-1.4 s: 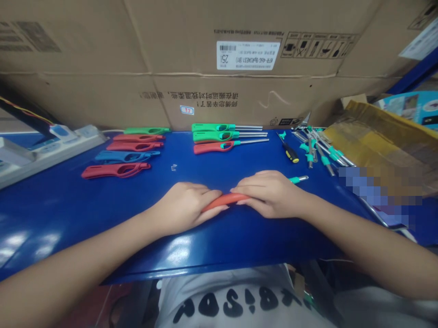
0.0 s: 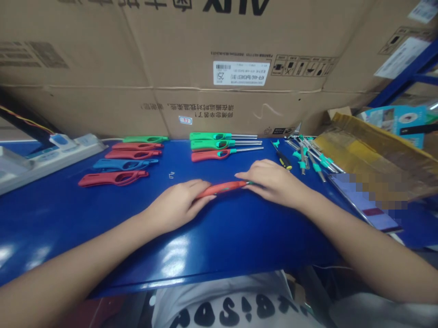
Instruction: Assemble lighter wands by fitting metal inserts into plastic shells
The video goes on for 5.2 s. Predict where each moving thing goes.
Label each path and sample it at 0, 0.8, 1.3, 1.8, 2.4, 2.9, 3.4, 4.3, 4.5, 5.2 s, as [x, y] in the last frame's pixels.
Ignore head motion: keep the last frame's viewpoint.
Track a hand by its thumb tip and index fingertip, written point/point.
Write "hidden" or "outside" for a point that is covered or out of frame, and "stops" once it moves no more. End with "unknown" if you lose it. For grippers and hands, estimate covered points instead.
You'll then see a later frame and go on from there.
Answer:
orange lighter wand: [228, 187] [223, 190] [224, 190] [226, 197] [231, 192] [232, 198] [231, 199] [237, 195] stops
black and yellow screwdriver: [283, 161] [283, 161] [283, 161] [283, 161] [275, 154] [268, 148] [206, 167] [235, 155] [250, 155] [252, 162]
left hand: [214, 197]/[210, 198] [216, 195]/[216, 209] [217, 200]/[207, 208] [214, 206]/[214, 203] [210, 202]/[215, 189] [210, 215]/[222, 197] [212, 213]/[226, 200] [221, 208]/[230, 195] [221, 204]/[226, 189] [212, 192]/[215, 189]
right hand: [246, 185]/[237, 177] [251, 184]/[243, 182] [248, 190]/[240, 187] [243, 195]/[241, 197] [264, 163]/[268, 157] [260, 147]/[252, 145] [202, 167]/[196, 168] [239, 150]/[232, 151] [258, 145]/[251, 151] [257, 151]/[251, 160]

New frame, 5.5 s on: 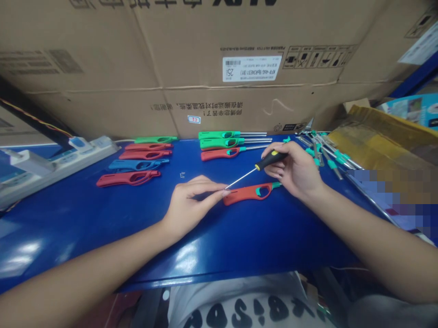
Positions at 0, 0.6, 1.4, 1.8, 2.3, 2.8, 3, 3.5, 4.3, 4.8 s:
orange lighter wand: [252, 192] [250, 193] [251, 193] [248, 193] [246, 198] stops
black and yellow screwdriver: [270, 159] [277, 168] [256, 175] [266, 159] [260, 168] [255, 173] [248, 169] [234, 165] [245, 176] [240, 177]
left hand: [227, 192]/[230, 190] [232, 202]/[233, 200] [238, 214]/[238, 212] [231, 209]/[236, 189] [233, 214]/[239, 197] [234, 216]/[239, 198] [235, 216]/[239, 198] [234, 215]/[244, 197] [235, 215]/[241, 203] [235, 214]/[240, 205]
right hand: [274, 148]/[267, 156] [268, 164]/[261, 165] [247, 194]/[249, 156] [254, 174]/[264, 138] [248, 183]/[256, 147] [246, 187]/[249, 151] [246, 186]/[238, 145] [234, 171]/[220, 153] [237, 186]/[220, 162] [241, 179]/[218, 160]

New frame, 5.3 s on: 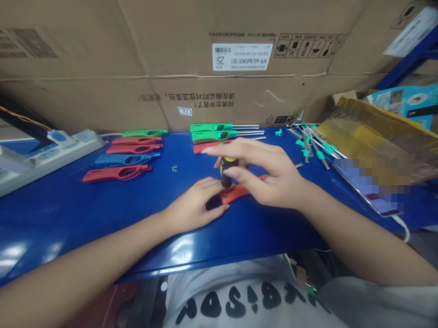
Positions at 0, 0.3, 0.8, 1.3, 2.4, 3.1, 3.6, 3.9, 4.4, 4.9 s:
black and yellow screwdriver: [229, 169] [229, 163] [239, 167] [229, 162] [231, 161] [231, 166] [231, 167] [228, 160] [229, 173] [231, 174]
right hand: [230, 171]/[208, 152] [235, 161]/[209, 145] [232, 169]/[217, 150] [237, 161]/[212, 144] [238, 157]/[214, 144] [236, 161]/[212, 149] [229, 172]/[215, 159] [232, 164]/[209, 139] [232, 174]/[210, 163] [219, 190]/[208, 168]

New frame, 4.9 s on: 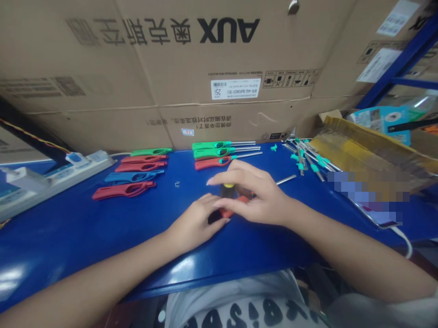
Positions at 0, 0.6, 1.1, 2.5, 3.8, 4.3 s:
orange lighter wand: [236, 205] [232, 210] [235, 202] [216, 159] stops
black and yellow screwdriver: [228, 190] [224, 193] [257, 149] hidden hidden hidden
red plastic shell half: [140, 166] [140, 166] [140, 166] [140, 166] hidden [195, 166]
left hand: [228, 218]/[231, 212] [228, 218]/[234, 210] [211, 216]/[224, 198] [204, 162]/[205, 158] unknown
right hand: [218, 205]/[208, 185] [223, 198]/[207, 191] [253, 149]/[248, 136] [278, 167]/[275, 159] [278, 152]/[272, 142] [257, 172]/[251, 163]

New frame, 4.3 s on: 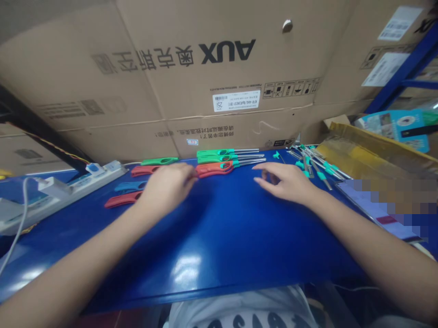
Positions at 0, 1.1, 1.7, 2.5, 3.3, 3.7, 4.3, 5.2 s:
red plastic shell half: [194, 178] [236, 199] [233, 195] [242, 185] [238, 220] [237, 210] stops
red plastic shell half: hidden [237, 204] [234, 202] [236, 202] [230, 199] [232, 196] [233, 194] [234, 192]
left hand: [193, 180]/[192, 180] [222, 208]/[223, 196] [220, 207]/[220, 195] [220, 201]/[209, 209] [223, 218]/[225, 206] [221, 209]/[226, 205] [226, 219]/[230, 204] [225, 218]/[227, 210]
right hand: [259, 181]/[253, 172] [253, 209]/[259, 203] [251, 197]/[256, 195] [259, 183]/[272, 191] [251, 211]/[248, 205] [250, 203]/[251, 199] [250, 202]/[249, 200] [298, 165]/[305, 167]

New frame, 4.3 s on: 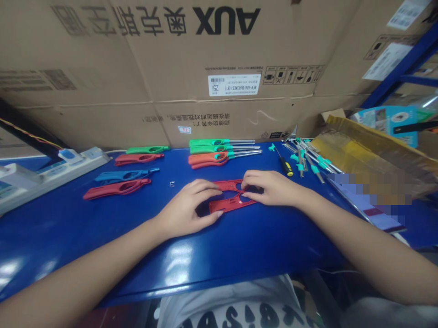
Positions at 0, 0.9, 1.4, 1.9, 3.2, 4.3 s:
red plastic shell half: [231, 203] [234, 201] [223, 195] hidden [218, 196] [219, 195]
red plastic shell half: [227, 186] [228, 184] [220, 180] [215, 180] stops
metal tube insert with wires: hidden hidden [303, 146] [268, 154] [241, 195] [242, 197]
left hand: [220, 212]/[224, 196] [218, 211]/[220, 202] [206, 204]/[211, 199] unknown
right hand: [244, 195]/[243, 192] [293, 158]/[299, 160] [304, 146]/[305, 148] [266, 158]/[269, 160] [244, 195]/[244, 196] [243, 196]/[250, 200]

